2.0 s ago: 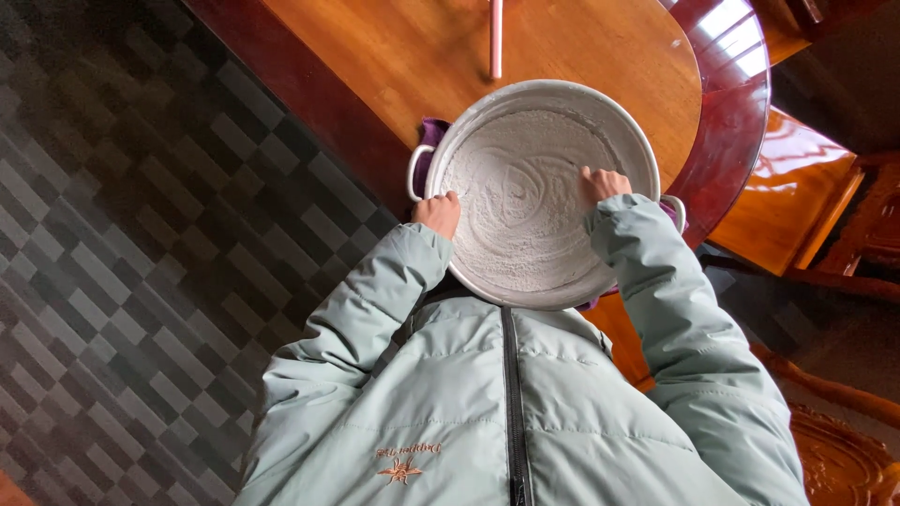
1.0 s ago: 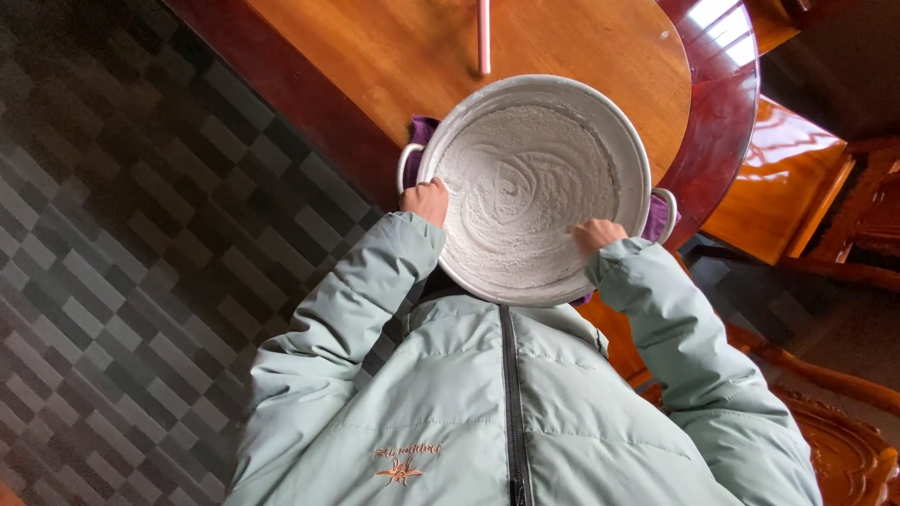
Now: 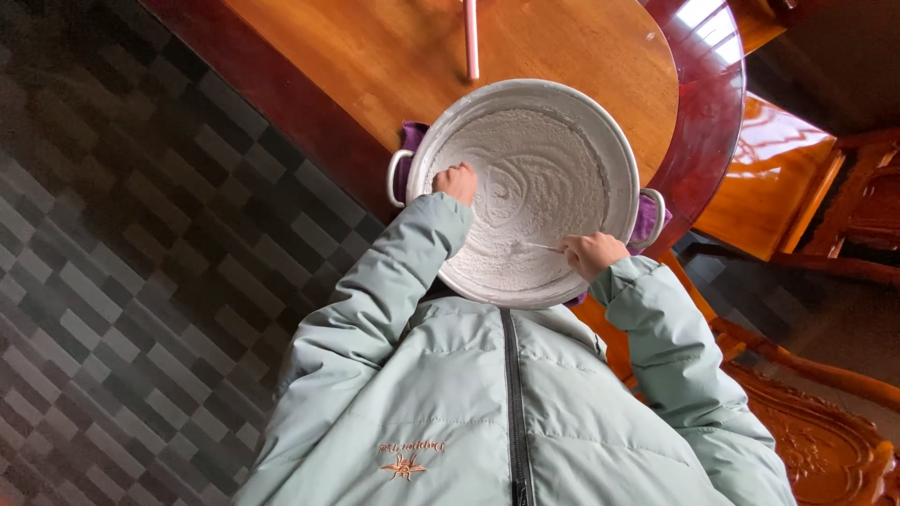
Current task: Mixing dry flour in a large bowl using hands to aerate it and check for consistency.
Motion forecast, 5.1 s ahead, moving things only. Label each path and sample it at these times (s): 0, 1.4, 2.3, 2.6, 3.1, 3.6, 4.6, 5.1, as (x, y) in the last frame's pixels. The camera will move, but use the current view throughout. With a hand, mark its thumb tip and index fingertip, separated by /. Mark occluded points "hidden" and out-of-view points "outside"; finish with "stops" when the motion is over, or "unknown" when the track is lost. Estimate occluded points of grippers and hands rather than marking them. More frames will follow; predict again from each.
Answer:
small metal spoon: (539, 246) (559, 235) (548, 174) hidden hidden hidden (492, 167) (547, 157)
left hand: (462, 170)/(462, 175) (479, 216)/(482, 218) (458, 195)/(460, 205) (459, 191)/(460, 201) (453, 186)/(455, 195) (439, 180)/(440, 190) (450, 152)/(451, 156) (496, 149)/(495, 154)
right hand: (571, 253)/(565, 252) (585, 246)/(581, 243) (562, 196)/(556, 184) (589, 196)/(586, 189) (598, 234)/(597, 238) (544, 268)/(543, 269) (510, 187)/(502, 177) (558, 176)/(556, 170)

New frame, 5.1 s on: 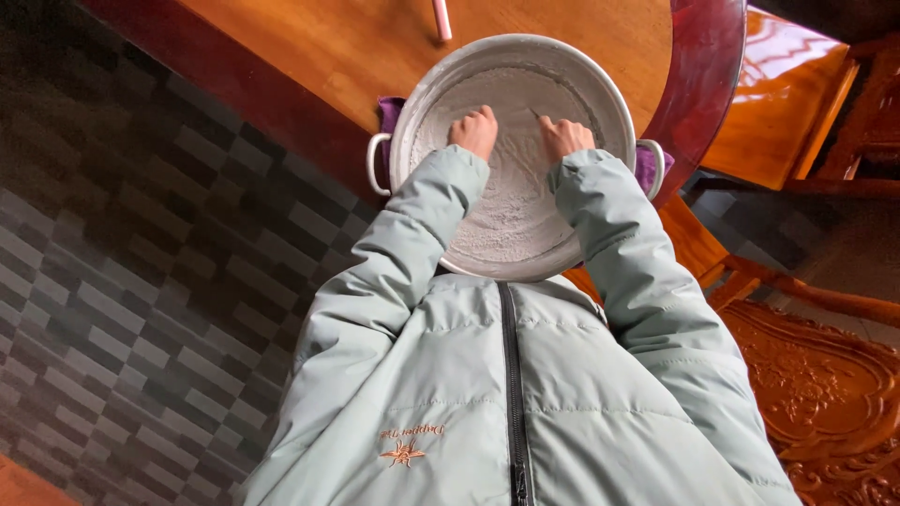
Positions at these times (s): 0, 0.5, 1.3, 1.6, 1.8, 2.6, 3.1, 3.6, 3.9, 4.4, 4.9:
small metal spoon: (537, 117) (573, 134) (571, 187) (558, 204) (545, 211) (500, 218) (481, 192) (479, 163) (489, 147) (524, 131) (550, 134)
left hand: (483, 116)/(482, 121) (519, 143)/(520, 148) (501, 186)/(504, 187) (476, 192)/(477, 199) (458, 196)/(459, 203) (437, 188)/(438, 198) (435, 166)/(437, 178) (438, 152)/(440, 164) (444, 144)/(445, 157) (463, 133)/(464, 142) (491, 136)/(489, 144)
right hand: (551, 136)/(548, 129) (587, 153)/(589, 155) (593, 199)/(594, 206) (581, 211)/(584, 221) (568, 216)/(572, 225) (522, 219)/(518, 218) (500, 195)/(495, 192) (501, 169)/(494, 165) (506, 162)/(499, 156) (537, 147)/(531, 141) (567, 151)/(566, 148)

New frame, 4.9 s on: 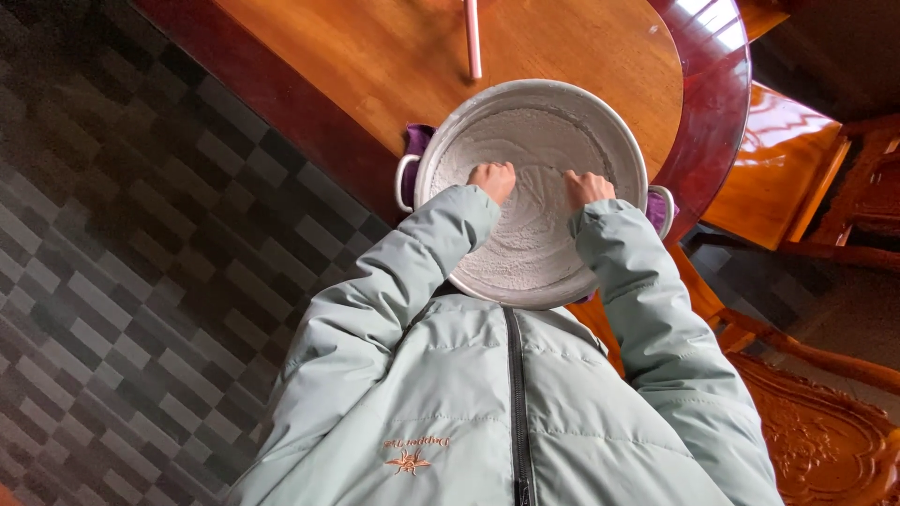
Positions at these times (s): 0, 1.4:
small metal spoon: (561, 171) (531, 241)
left hand: (504, 168)/(502, 176) (483, 220)/(484, 229)
right hand: (575, 189)/(574, 186) (551, 251)/(550, 253)

